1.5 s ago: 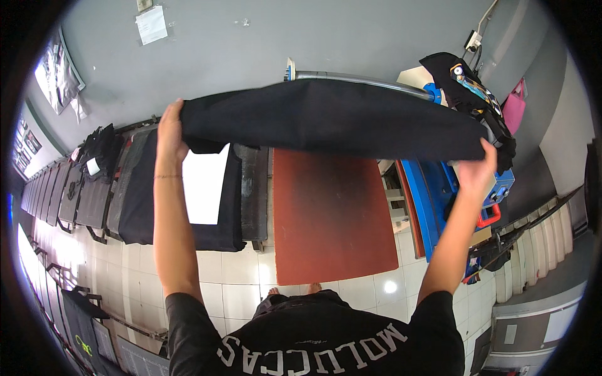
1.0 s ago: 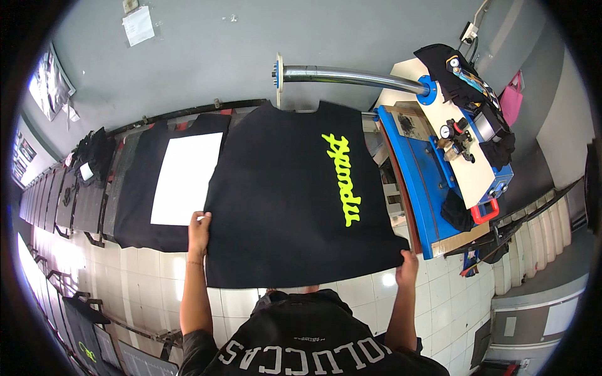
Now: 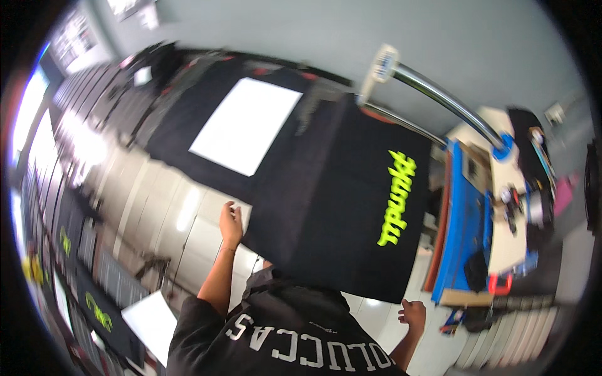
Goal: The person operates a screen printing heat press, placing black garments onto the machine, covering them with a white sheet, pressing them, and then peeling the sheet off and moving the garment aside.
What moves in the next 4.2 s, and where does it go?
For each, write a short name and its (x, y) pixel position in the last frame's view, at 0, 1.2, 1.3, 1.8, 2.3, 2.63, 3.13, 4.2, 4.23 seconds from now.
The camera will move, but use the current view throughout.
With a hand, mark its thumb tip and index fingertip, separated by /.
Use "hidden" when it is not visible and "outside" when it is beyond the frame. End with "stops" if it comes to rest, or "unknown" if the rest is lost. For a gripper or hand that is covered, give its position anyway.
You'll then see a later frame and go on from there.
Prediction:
white cover sheet: (152, 324) (236, 194) (291, 198) (386, 198) (394, 201) (391, 202) (400, 207) hidden hidden
blue and cream heat press head with red handle: (494, 216) (494, 216) (494, 216) (494, 216) (494, 216) (494, 216) (498, 229) (491, 233) (490, 233)
left hand: (238, 210)/(233, 205) (289, 218)/(296, 199) (325, 224)/(334, 207) (347, 244)/(363, 253) (330, 223)/(350, 225) (328, 222)/(347, 225) (336, 231)/(359, 230) (373, 274)/(371, 256) (373, 274)/(370, 256)
right hand: (402, 296)/(400, 301) (342, 198)/(349, 166) (371, 218)/(392, 175) (417, 249)/(410, 242) (421, 264)/(418, 261) (503, 298)/(508, 297) (487, 279)/(491, 287) (506, 290)/(519, 279) (506, 290)/(518, 279)

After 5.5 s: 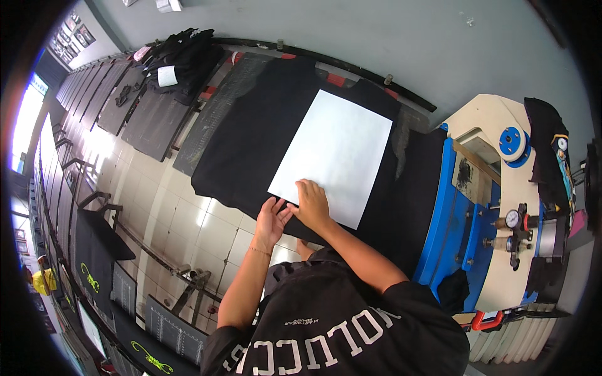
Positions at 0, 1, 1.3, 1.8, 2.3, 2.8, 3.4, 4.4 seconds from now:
white cover sheet: (332, 158) (381, 117) (406, 70) (370, 59) (178, 280) (238, 358) (231, 371) (210, 368)
left hand: (273, 199)/(278, 198) (342, 178)/(335, 155) (353, 182)/(350, 159) (308, 151)/(305, 139) (191, 296)/(193, 291) outside outside (327, 217)/(308, 202)
right hand: (293, 204)/(298, 184) (420, 112)/(419, 114) (455, 45)/(457, 46) (338, 115)/(345, 114) (222, 296)/(218, 287) (249, 317)/(249, 308) (295, 330)/(290, 317) (492, 331)/(486, 325)

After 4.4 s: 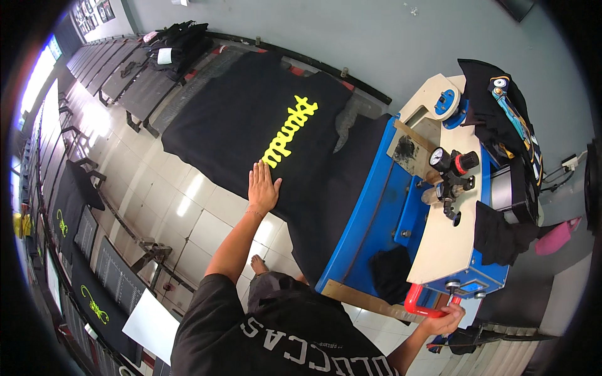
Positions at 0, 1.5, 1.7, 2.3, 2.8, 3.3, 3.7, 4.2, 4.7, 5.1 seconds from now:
black shirt panel with neon lettering: (334, 202) (334, 202) (334, 202) (334, 202) (334, 202) (334, 202) (334, 202) (334, 202) (353, 208) (376, 227)
blue and cream heat press head with red handle: (437, 207) (437, 207) (437, 207) (437, 207) (437, 207) (437, 207) (437, 207) (431, 223) (456, 238) (484, 253)
left hand: (279, 178)/(264, 163) (294, 181)/(281, 162) (301, 169)/(291, 150) (317, 161)/(311, 143) (298, 209)/(295, 189) (288, 221)/(286, 200) (288, 220)/(286, 201) (285, 218)/(291, 219) (279, 230)/(284, 232) (272, 225)/(280, 227)
right hand: (459, 312)/(449, 306) (463, 316)/(455, 310) (463, 315)/(453, 312) (456, 315)/(449, 313) (448, 313)/(444, 305) (451, 312)/(444, 302) (451, 310)/(444, 301) (450, 313)/(443, 303) (475, 313)/(468, 308) (480, 307)/(477, 305)

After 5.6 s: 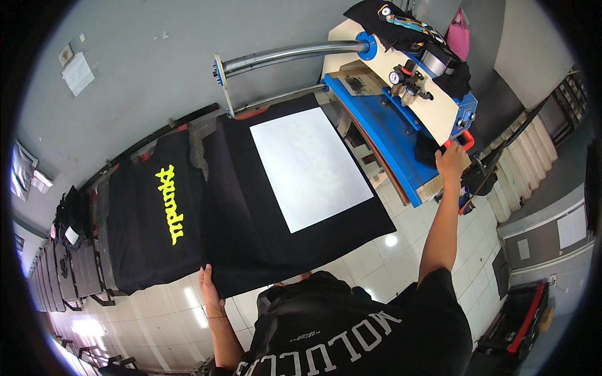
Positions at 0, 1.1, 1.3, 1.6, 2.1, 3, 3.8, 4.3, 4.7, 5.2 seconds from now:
black shirt panel with neon lettering: (282, 197) (263, 193) (229, 223) (115, 175) (93, 176) (117, 237) (128, 227) stops
black shirt panel with neon lettering: (438, 335) (438, 335) (438, 335) (438, 335) (438, 335) (438, 335) (438, 335) (438, 335) (438, 335) outside
white cover sheet: (309, 167) (307, 154) (280, 158) hidden hidden (130, 219) (122, 224) stops
blue and cream heat press head with red handle: (412, 108) (341, 114) stops
left hand: (208, 265)/(212, 259) (161, 247)/(163, 232) (93, 253)/(100, 235) (31, 233)/(35, 225) (31, 196)/(36, 192) (112, 280)/(115, 286) (110, 288)/(109, 289) (156, 236)/(160, 233) (237, 296)/(239, 294) (248, 313)/(250, 311)
right hand: (440, 151)/(452, 143) (431, 167)/(422, 153) (467, 116)/(443, 93) outside (109, 54)/(112, 58) (208, 261)/(210, 266) (199, 277)/(205, 280) (345, 373)/(348, 374) outside outside

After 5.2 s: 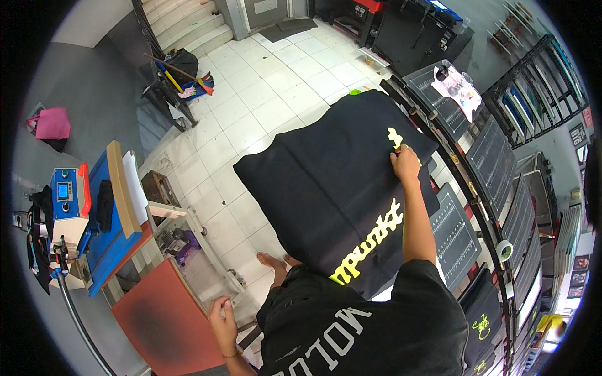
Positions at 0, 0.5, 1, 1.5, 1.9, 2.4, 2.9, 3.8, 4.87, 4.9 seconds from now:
black shirt panel with neon lettering: (334, 202) (331, 200) (337, 203) (266, 307) (219, 372) outside (183, 327) (188, 325) (195, 337) (191, 338)
left hand: (227, 302)/(229, 300) (236, 299)/(236, 294) (234, 300)/(232, 295) (267, 345)/(266, 330) outside unknown
right hand: (392, 154)/(398, 152) (395, 155)/(402, 153) (431, 182)/(434, 176) (280, 359)/(255, 361) (196, 361)/(167, 347) unknown

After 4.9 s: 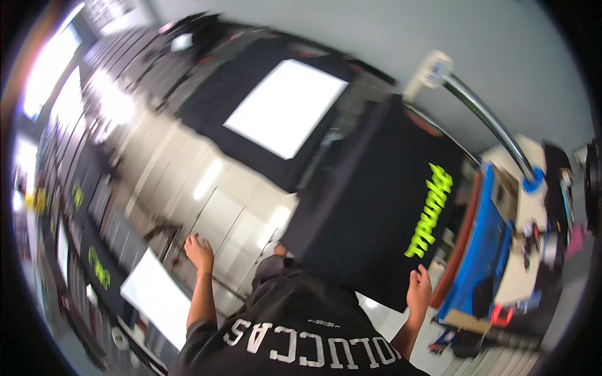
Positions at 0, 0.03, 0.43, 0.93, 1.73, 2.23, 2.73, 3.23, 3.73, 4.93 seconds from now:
white cover sheet: (157, 296) (157, 296) (171, 301) (172, 197) (420, 215) (420, 215) (420, 215) hidden hidden hidden
left hand: (206, 239)/(199, 233) (200, 244)/(190, 237) (177, 267)/(160, 269) (198, 215)/(193, 193) (370, 218)/(386, 230) (366, 215)/(386, 226) (395, 253)/(414, 254) (416, 272)/(430, 266) (374, 275)/(381, 268) (321, 191)/(313, 184)
right hand: (413, 273)/(420, 267) (409, 263)/(416, 256) (306, 218)/(306, 202) (302, 234)/(303, 218) (470, 334)/(472, 329) (496, 307)/(495, 316) (499, 316)/(501, 314) (506, 324)/(519, 317) (505, 322)/(519, 314) (345, 201)/(355, 185)

